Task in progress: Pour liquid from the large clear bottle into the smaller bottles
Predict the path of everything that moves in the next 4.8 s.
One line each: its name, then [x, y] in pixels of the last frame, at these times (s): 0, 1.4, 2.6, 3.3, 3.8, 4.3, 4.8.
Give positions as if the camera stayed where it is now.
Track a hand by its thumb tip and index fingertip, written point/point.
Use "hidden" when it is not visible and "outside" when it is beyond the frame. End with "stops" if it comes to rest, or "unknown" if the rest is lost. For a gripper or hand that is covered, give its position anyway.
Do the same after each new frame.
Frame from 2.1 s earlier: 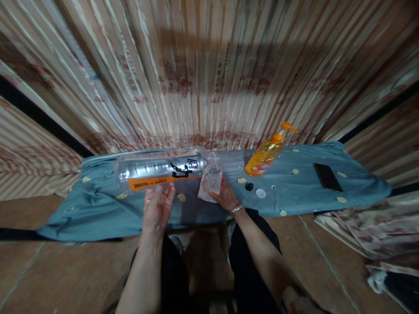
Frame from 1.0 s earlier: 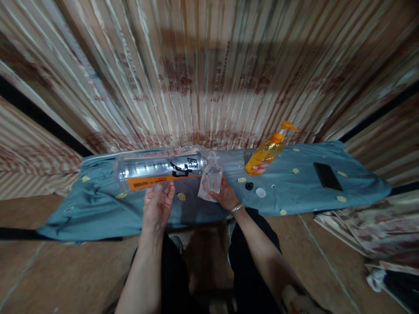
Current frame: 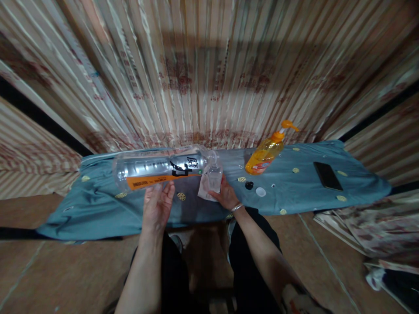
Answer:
large clear bottle with orange and silver label: [160, 168] [162, 168] [166, 163] [167, 165] stops
left hand: [162, 184]/[159, 184] [161, 183]/[158, 182] [162, 174]/[156, 178] [165, 177]/[157, 179] [165, 176]/[157, 178] [165, 178]/[158, 179] [167, 180]/[159, 181]

